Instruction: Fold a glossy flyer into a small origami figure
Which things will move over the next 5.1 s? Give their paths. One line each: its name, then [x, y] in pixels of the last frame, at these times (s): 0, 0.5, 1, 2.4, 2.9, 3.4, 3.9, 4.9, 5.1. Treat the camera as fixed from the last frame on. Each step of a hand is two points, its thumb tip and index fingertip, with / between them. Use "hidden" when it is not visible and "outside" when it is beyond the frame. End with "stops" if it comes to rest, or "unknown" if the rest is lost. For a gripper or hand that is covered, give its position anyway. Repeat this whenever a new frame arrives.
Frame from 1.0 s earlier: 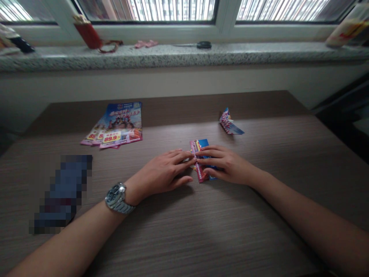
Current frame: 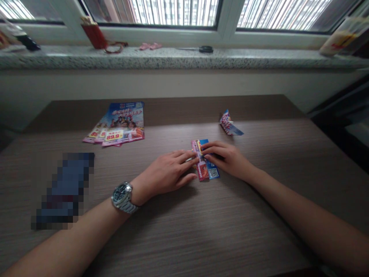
right hand: [208, 157]/[202, 156] [204, 153]/[204, 153] [200, 144]/[202, 145] [204, 158]/[206, 158] [209, 178]/[209, 178] [207, 164]/[209, 164] [205, 162]/[207, 163] [205, 158]/[206, 158] [203, 150]/[204, 151]

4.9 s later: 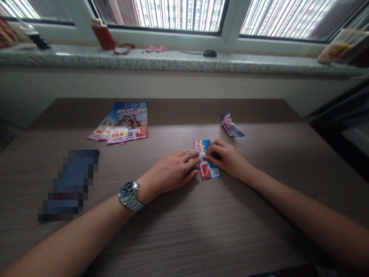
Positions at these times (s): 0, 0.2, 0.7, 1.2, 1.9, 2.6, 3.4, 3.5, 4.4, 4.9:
folded glossy flyer, blue and red: [205, 159] [205, 160] [205, 160] [205, 159] [204, 160] [203, 157] [197, 155] stops
left hand: [197, 172]/[203, 161] [197, 172]/[203, 161] [197, 172]/[204, 161] [197, 172]/[204, 161] [198, 173]/[203, 161] [202, 178]/[208, 165] [195, 170]/[199, 155] [195, 169]/[198, 155] [193, 167]/[198, 155] [194, 165]/[199, 156]
right hand: [207, 157]/[208, 158] [205, 150]/[206, 151] [202, 139]/[204, 141] [206, 142]/[207, 143] [208, 156]/[200, 152] [208, 154]/[200, 150] [209, 159]/[201, 153] [209, 160]/[201, 153] [208, 161]/[202, 155] [208, 162]/[201, 155]

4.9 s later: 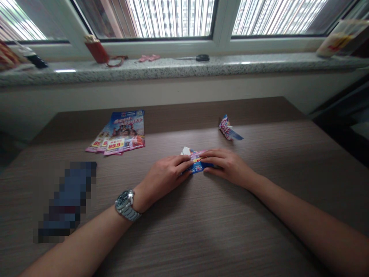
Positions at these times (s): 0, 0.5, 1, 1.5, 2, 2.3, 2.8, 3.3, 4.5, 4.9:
left hand: [192, 173]/[197, 164] [191, 174]/[197, 165] [193, 176]/[195, 161] [184, 163]/[188, 161] [182, 158]/[180, 139] [196, 183]/[204, 167] [198, 188]/[207, 171] [199, 190]/[207, 171] [192, 173]/[196, 162] [194, 177]/[199, 166]
right hand: [206, 170]/[198, 163] [206, 169]/[199, 163] [210, 164]/[203, 162] [214, 161]/[210, 159] [214, 156]/[214, 158] [213, 158]/[212, 155] [212, 159]/[207, 149] [209, 164]/[204, 163] [207, 170]/[199, 162] [206, 172]/[197, 162]

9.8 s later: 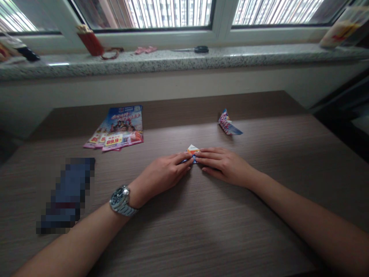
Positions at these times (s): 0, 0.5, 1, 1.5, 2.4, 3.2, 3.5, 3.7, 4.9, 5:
folded glossy flyer, blue and red: [194, 155] [193, 156] [195, 155] [200, 162] stops
left hand: [188, 170]/[195, 162] [188, 170]/[195, 162] [193, 173]/[198, 164] [196, 181]/[204, 173] [198, 185]/[204, 175] [196, 183]/[202, 171] [196, 183]/[202, 171] [195, 182]/[202, 171] [193, 180]/[203, 172] [193, 180]/[203, 171]

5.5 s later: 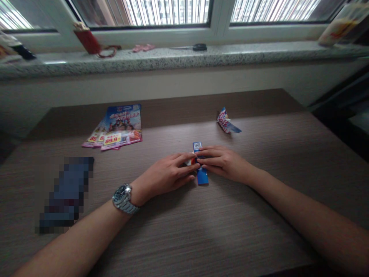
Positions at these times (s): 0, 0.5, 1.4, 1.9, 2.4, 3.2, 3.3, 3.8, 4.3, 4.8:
right hand: [205, 167]/[196, 165] [204, 167]/[197, 165] [205, 167]/[198, 165] [205, 166]/[198, 165] [206, 156]/[203, 156] [204, 157]/[205, 157] [204, 156]/[205, 157] [201, 144]/[203, 146] [201, 140]/[202, 142] [196, 149]/[199, 150]

